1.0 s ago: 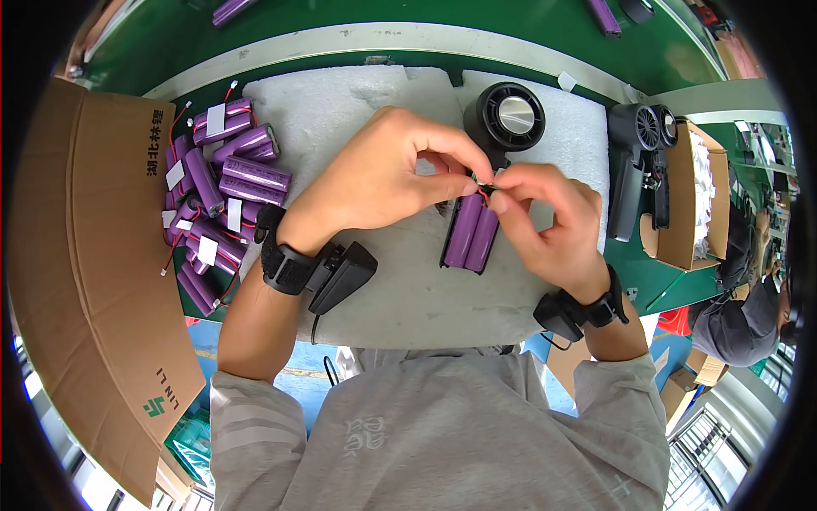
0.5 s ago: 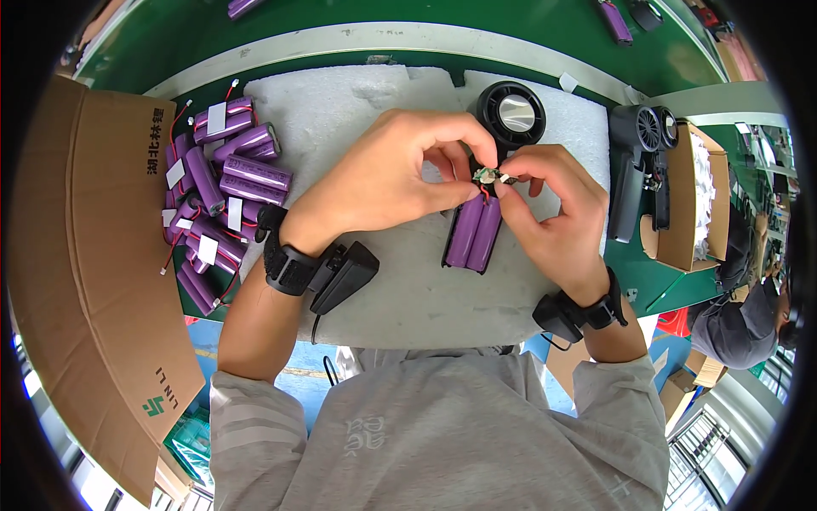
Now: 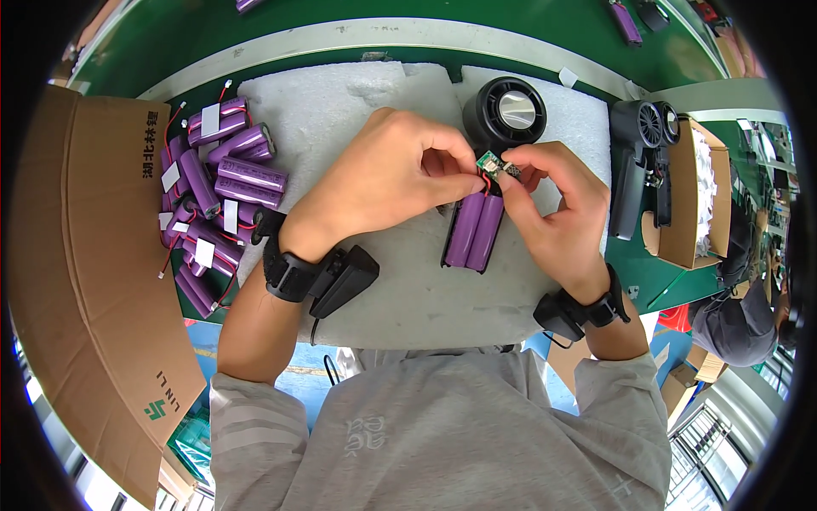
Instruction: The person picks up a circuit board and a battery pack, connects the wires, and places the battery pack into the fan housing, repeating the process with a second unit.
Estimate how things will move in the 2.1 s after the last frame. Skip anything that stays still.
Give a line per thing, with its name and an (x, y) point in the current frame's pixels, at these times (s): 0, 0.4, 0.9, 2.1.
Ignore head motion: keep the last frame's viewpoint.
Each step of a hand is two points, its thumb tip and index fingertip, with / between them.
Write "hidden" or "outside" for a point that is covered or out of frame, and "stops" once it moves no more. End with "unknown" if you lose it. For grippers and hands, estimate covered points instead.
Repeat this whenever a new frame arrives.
small green circuit board: (495, 165) (490, 168) (484, 176) (483, 186)
left hand: (472, 185)/(466, 173) (466, 181)/(463, 174) (460, 180)/(466, 172) (450, 184)/(475, 167)
right hand: (506, 179)/(509, 156) (502, 182)/(503, 157) (495, 187)/(494, 169) (499, 188)/(491, 170)

